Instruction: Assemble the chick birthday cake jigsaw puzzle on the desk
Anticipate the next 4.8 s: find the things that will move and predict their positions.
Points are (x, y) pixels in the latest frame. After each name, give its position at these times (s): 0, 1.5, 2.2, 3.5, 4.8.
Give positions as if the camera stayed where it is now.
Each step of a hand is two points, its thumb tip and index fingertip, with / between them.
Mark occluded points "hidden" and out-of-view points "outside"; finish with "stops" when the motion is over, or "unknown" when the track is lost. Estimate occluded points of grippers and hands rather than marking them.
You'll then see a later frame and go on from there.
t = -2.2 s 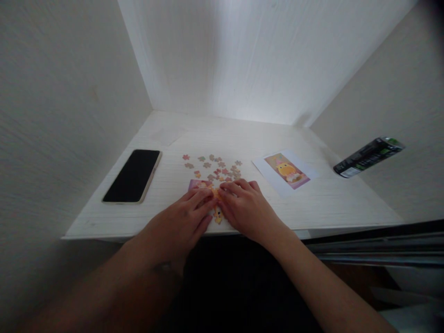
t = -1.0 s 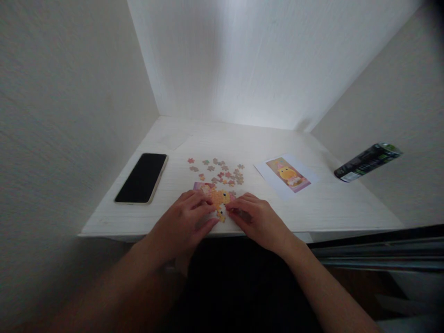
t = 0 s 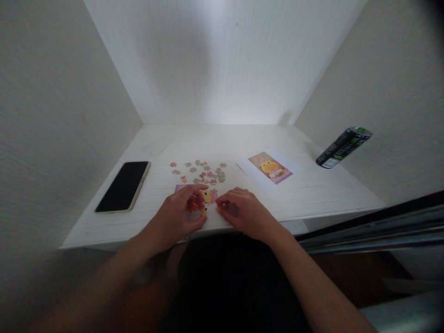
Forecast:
left hand: (203, 215)/(207, 190) (194, 215)/(206, 206) (193, 216)/(204, 210) (195, 219)/(207, 212) (197, 225)/(208, 213)
right hand: (222, 210)/(217, 206) (206, 218)/(200, 211) (215, 214)/(212, 201) (210, 215)/(206, 214) (228, 203)/(228, 198)

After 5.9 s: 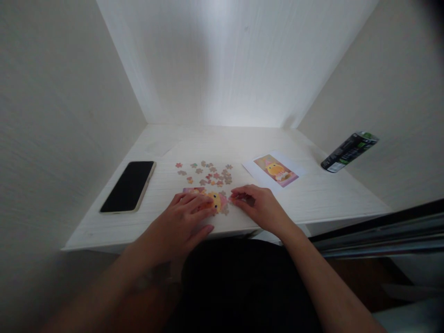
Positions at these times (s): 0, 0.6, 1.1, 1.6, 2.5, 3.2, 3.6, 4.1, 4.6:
partly assembled chick puzzle: (205, 201) (205, 201) (205, 201) (205, 201) (204, 202) (202, 205) (212, 201) (225, 203) (231, 204)
left hand: (210, 227)/(218, 213) (209, 227)/(218, 212) (210, 229)/(219, 213) (209, 229)/(219, 213) (209, 231)/(218, 213) (182, 230)/(197, 217) (206, 227)/(215, 216) (226, 247)/(232, 220) (214, 175)/(221, 172)
right hand: (236, 201)/(231, 194) (235, 203)/(230, 196) (232, 205)/(225, 204) (231, 207)/(226, 205) (220, 217)/(216, 204) (212, 226)/(214, 196) (221, 193)/(216, 179) (240, 174)/(233, 170) (229, 165)/(225, 164)

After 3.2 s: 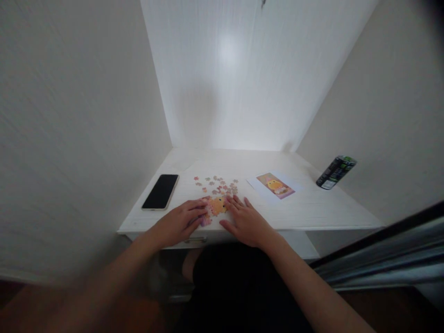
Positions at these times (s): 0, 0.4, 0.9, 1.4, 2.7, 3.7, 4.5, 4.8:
partly assembled chick puzzle: (214, 208) (222, 206) (232, 207) (238, 211) stops
small orange-pink puzzle piece: hidden hidden hidden hidden (222, 195) (228, 194) (229, 205) (228, 205)
left hand: (201, 221)/(211, 213) (218, 221)/(225, 214) (233, 236)/(238, 216) (225, 186)/(230, 183) (219, 195)/(224, 195) (223, 194)/(229, 193) (226, 202)/(231, 205) (228, 204)/(233, 207)
right hand: (222, 222)/(224, 201) (230, 199)/(226, 188) (245, 186)/(239, 182) (236, 179)/(233, 178) (233, 177)/(232, 178) (234, 178)/(232, 179) (235, 198)/(236, 194) (234, 198)/(236, 194)

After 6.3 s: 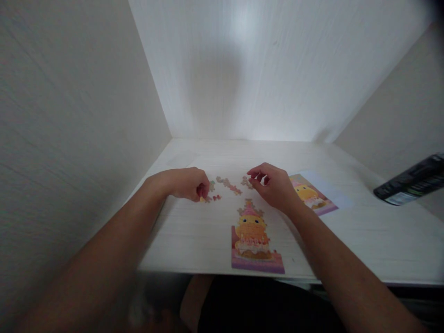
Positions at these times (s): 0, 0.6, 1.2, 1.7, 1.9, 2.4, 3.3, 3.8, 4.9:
small yellow-pink puzzle piece: (202, 199) (256, 185) (271, 231) (268, 228) (267, 225) hidden hidden hidden hidden
small peach puzzle piece: hidden hidden hidden hidden hidden hidden (235, 189) (254, 198) (255, 220)
left hand: (196, 199)/(202, 200) (259, 191)/(255, 183) (255, 254)/(264, 221) (257, 257)/(263, 228) (254, 254)/(265, 225) (256, 227)/(246, 211) (220, 195)/(225, 194) (244, 227)/(240, 213) (241, 242)/(239, 216)
right hand: (254, 179)/(248, 177) (257, 185)/(258, 187) (278, 234)/(274, 236) (272, 231)/(272, 232) (270, 226)/(273, 227) (266, 254)/(271, 238) (240, 191)/(235, 189) (256, 199)/(253, 197) (256, 222)/(258, 221)

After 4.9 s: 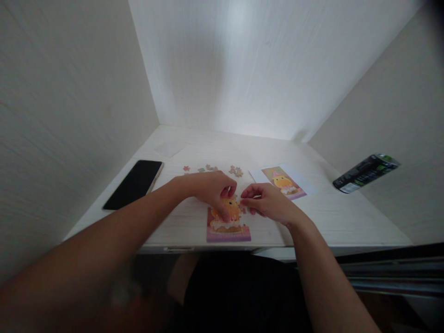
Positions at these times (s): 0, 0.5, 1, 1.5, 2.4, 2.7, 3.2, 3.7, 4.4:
small peach puzzle piece: (240, 202) (243, 213) (242, 213) (242, 218) hidden hidden hidden hidden hidden
small pink puzzle piece: hidden hidden hidden hidden hidden hidden (221, 175) (222, 175) (230, 175)
left hand: (227, 219)/(227, 199) (227, 221)/(227, 199) (227, 220)/(227, 199) (228, 220)/(226, 198) (190, 165)/(199, 165) (198, 174)/(202, 170) (199, 169)/(203, 168) (222, 176)/(222, 178) (230, 177)/(231, 178)
right hand: (241, 203)/(243, 202) (247, 214)/(249, 212) (245, 216)/(247, 216) (243, 214)/(246, 218) (259, 172)/(261, 182) (256, 169)/(255, 178) (248, 176)/(245, 166) (247, 182)/(240, 175) (240, 180)/(239, 175)

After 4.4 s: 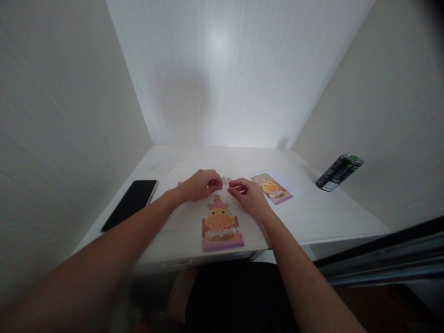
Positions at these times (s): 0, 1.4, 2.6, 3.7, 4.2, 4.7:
small tan puzzle piece: hidden (233, 191) (232, 200) (231, 197) (227, 188) (222, 198)
left hand: (221, 188)/(221, 189) (222, 235)/(218, 212) (222, 228)/(216, 210) (230, 199)/(226, 194) (229, 191)/(227, 189) (218, 192)/(219, 186)
right hand: (230, 190)/(229, 186) (235, 194)/(236, 197) (234, 204)/(232, 195) (231, 200)/(233, 189) (227, 188)/(232, 187) (224, 196)/(224, 195)

